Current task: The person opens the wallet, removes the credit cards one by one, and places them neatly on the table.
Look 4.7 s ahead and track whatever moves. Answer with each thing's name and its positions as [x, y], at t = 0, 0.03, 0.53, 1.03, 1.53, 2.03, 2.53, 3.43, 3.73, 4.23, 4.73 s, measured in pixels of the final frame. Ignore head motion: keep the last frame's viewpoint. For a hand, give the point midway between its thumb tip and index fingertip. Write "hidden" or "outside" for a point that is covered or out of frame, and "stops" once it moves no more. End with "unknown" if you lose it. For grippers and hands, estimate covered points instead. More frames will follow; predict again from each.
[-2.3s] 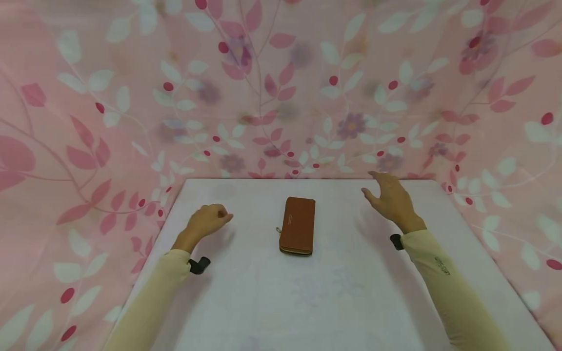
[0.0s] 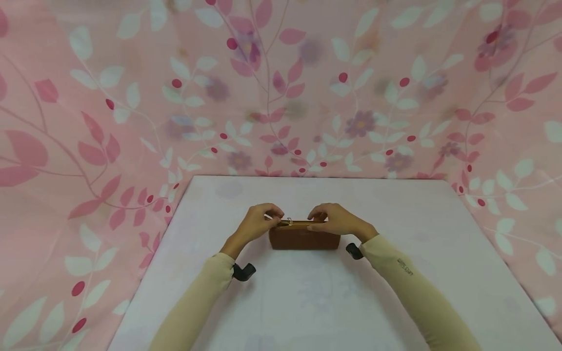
left hand: [279, 219] [280, 220] [279, 222] [279, 221] [279, 222] [279, 223] [279, 226] [280, 230] stops
right hand: [308, 225] [305, 224] [284, 220] [290, 216] [298, 218] [320, 220] [342, 221] [344, 244] [344, 228] [300, 220] [296, 224]

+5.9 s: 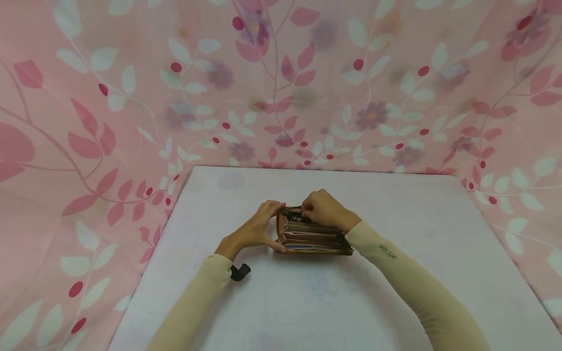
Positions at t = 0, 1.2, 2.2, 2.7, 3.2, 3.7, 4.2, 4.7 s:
black VIP card: [299, 217] [324, 184] [367, 209] stops
right hand: [301, 216] [330, 182] [373, 210] [371, 213] [320, 197] [295, 216] [294, 219] [297, 212]

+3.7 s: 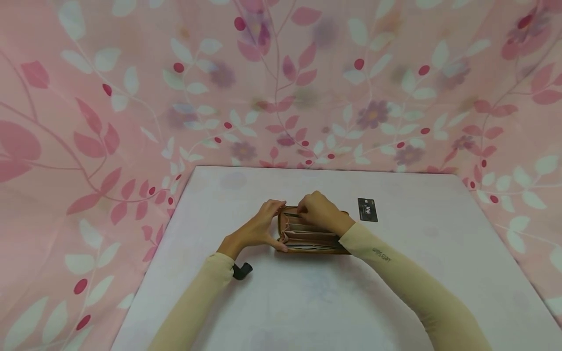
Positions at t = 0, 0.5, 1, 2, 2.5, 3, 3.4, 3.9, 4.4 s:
black VIP card: [295, 215] [293, 216] [295, 213] [318, 194] [366, 189] [390, 205] [388, 211] stops
right hand: [296, 215] [295, 218] [298, 210] [321, 190] [373, 187] [397, 205] [397, 211] [391, 214] [367, 197]

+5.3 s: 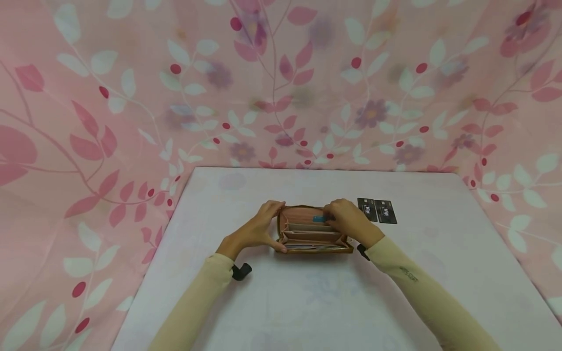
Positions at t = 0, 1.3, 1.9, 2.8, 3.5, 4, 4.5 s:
blue card: [323, 219] [324, 217] [329, 211] [393, 189] [405, 211] stops
right hand: [323, 222] [324, 215] [329, 209] [400, 188] [413, 209] [412, 211] [391, 202]

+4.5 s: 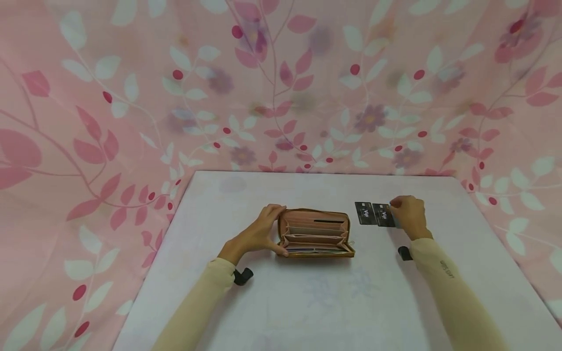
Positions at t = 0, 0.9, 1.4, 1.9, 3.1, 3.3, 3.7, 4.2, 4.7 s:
plain black card: [328, 221] [323, 220] [320, 220] [323, 217] [379, 189] [400, 193] [421, 209] [422, 220] [421, 222]
right hand: [390, 205] [320, 223] [319, 220] [323, 215] [384, 185] [408, 187] [429, 205] [432, 218] [427, 221]

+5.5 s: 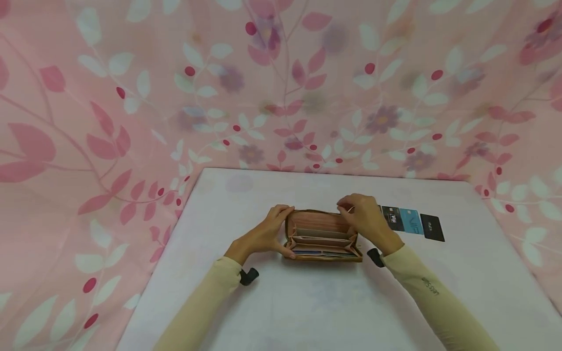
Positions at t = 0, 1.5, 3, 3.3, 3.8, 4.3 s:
right hand: [337, 208] [322, 221] [388, 241] [387, 244] [386, 247] [347, 235]

